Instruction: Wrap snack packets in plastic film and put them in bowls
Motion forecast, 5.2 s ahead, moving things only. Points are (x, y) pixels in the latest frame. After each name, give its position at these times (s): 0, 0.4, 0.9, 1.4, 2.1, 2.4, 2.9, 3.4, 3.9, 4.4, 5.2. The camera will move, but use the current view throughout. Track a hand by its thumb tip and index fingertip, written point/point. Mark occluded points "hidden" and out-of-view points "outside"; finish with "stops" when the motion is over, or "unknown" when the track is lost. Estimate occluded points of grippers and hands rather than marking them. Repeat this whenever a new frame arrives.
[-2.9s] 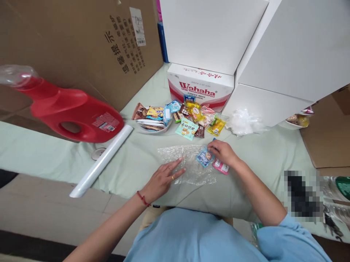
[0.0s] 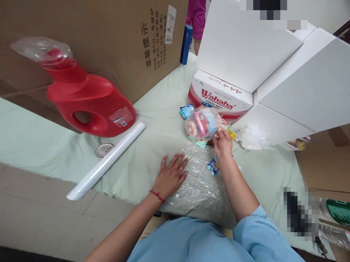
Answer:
clear plastic film sheet: (198, 182) (198, 182) (198, 182) (198, 182) (198, 182) (198, 182) (198, 182) (198, 182) (197, 186) (197, 172) (199, 175)
clear plastic bowl: (203, 123) (223, 111) (278, 165) (269, 169) stops
light blue snack packet: hidden (199, 146) (199, 146) (199, 146) (199, 146) (199, 146) (202, 146) (195, 179) stops
pink and white snack packet: (235, 175) (235, 175) (235, 175) (236, 173) (245, 177) stops
dark blue cookie packet: (226, 157) (226, 157) (226, 157) (226, 157) (226, 158) (233, 159) (237, 159) stops
left hand: (187, 172)/(189, 160) (186, 171)/(189, 159) (187, 173)/(188, 159) (186, 178)/(187, 164) (183, 181)/(185, 168) (183, 182)/(186, 167) (185, 183)/(186, 168) (184, 182)/(185, 167) (162, 191)/(183, 185) (177, 175)/(178, 179) (181, 164)/(179, 166)
right hand: (218, 127)/(219, 128) (231, 122)/(234, 128) (298, 183)/(295, 183) (247, 181)/(237, 168) (233, 164)/(222, 152) (237, 160)/(231, 149) (206, 155)/(204, 142) (202, 189)/(196, 175) (221, 214)/(216, 214) (225, 177)/(223, 179) (206, 157)/(203, 157)

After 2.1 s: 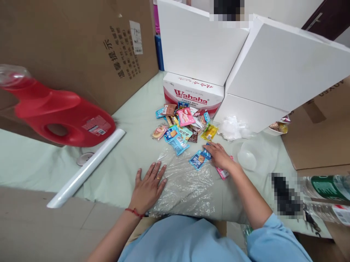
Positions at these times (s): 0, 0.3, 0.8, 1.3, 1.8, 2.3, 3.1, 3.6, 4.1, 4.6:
clear plastic film sheet: (185, 183) (185, 183) (185, 183) (185, 183) (183, 183) (181, 169) (185, 173) (178, 172) (187, 176) (173, 170)
light blue snack packet: (179, 144) (179, 144) (182, 144) (178, 177) (181, 176) (181, 176) (181, 176) (174, 171) (177, 170) (173, 170)
dark blue cookie packet: (207, 152) (215, 151) (218, 151) stops
left hand: (164, 180)/(166, 167) (164, 180)/(167, 166) (165, 181)/(167, 166) (165, 180)/(166, 166) (143, 192)/(163, 183) (156, 174)/(158, 178) (162, 164)/(161, 166) (161, 162)/(160, 164) (180, 185)/(186, 173) (177, 190)/(185, 183)
right hand: (215, 156)/(203, 146) (219, 152)/(212, 142) (185, 151)/(182, 139) (183, 184)/(175, 171) (202, 206)/(198, 207) (202, 169)/(202, 171) (186, 153)/(184, 153) (179, 183)/(169, 179) (200, 175)/(198, 167) (178, 163)/(177, 164)

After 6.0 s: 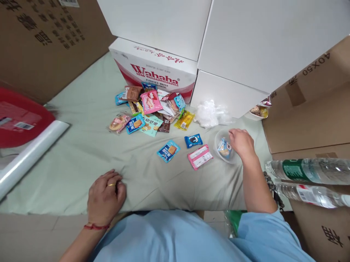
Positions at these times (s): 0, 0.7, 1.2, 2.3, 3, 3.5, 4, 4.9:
clear plastic film sheet: hidden (205, 136) (177, 171) (161, 174) (161, 174) (165, 170) (163, 170) (159, 175)
left hand: (122, 182)/(122, 178) (147, 172)/(150, 168) (164, 175)/(162, 178) (140, 169)/(148, 174) (141, 171)/(151, 171) (126, 165)/(137, 164) (135, 169)/(143, 172) (143, 182)/(142, 176)
right hand: (230, 134)/(227, 134) (208, 133)/(209, 133) (186, 169)/(189, 169) (166, 175)/(170, 180) (168, 167)/(171, 166) (198, 171)/(202, 170) (135, 198)/(138, 183) (144, 177)/(149, 178)

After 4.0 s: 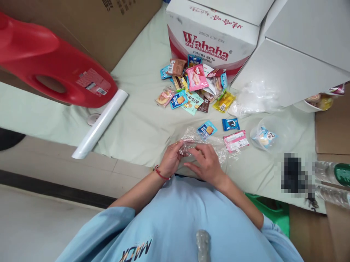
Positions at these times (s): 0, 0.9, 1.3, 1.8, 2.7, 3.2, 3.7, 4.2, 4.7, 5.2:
clear plastic film sheet: (201, 146) (199, 149) (193, 150) (187, 143) (195, 149) (192, 148) (194, 149) (186, 150) (187, 153) (187, 153)
left hand: (184, 140)/(189, 143) (194, 152)/(189, 147) (178, 140)/(177, 143) (163, 123)/(164, 128) (174, 138)/(170, 142) (166, 142)/(166, 143) (172, 146)/(169, 148) (145, 145)/(143, 145) (177, 144)/(180, 132) (178, 145)/(180, 132)
right hand: (185, 163)/(187, 152) (195, 148)/(196, 150) (211, 144)/(210, 147) (228, 132)/(224, 132) (217, 146)/(220, 139) (222, 146)/(224, 135) (224, 149)/(229, 134) (218, 148)/(221, 131) (231, 155)/(227, 150) (240, 147)/(230, 135)

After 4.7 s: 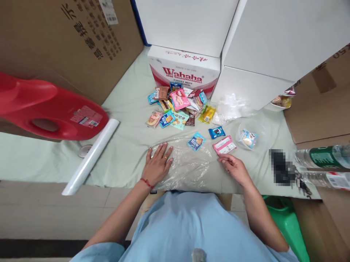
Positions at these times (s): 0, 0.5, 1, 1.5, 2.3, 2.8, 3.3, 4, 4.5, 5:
pink and white snack packet: (224, 146) (221, 147) (178, 158) (183, 159) (179, 163) (179, 163) (179, 163) (179, 163) (179, 163) (177, 161)
pink and white snack packet: (179, 99) (179, 99) (179, 99) (179, 99) (179, 99) (179, 99) (194, 116) (185, 157) (192, 158) (180, 156)
right hand: (222, 160)/(219, 156) (230, 151)/(219, 141) (188, 166)/(180, 149) (191, 169)/(186, 153) (180, 117)/(174, 110) (184, 103)/(182, 99) (193, 115)/(192, 113) (192, 168)/(186, 151) (198, 166)/(192, 151) (187, 163)/(179, 150)

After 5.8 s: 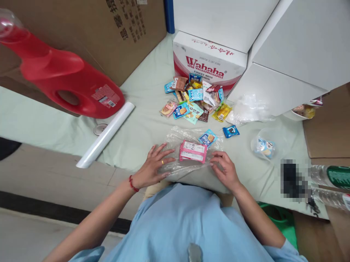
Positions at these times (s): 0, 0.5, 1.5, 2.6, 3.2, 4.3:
clear plastic film sheet: (191, 153) (189, 146) (180, 146) (198, 153) (201, 155) (188, 147)
left hand: (168, 169)/(175, 160) (163, 139)/(162, 136) (191, 157)/(196, 151) (177, 147)/(175, 148) (192, 168)/(196, 153) (171, 175)/(179, 176)
right hand: (213, 163)/(209, 162) (217, 150)/(217, 151) (196, 146)/(193, 147) (194, 159)/(185, 155) (213, 155)/(215, 150) (178, 156)/(184, 147)

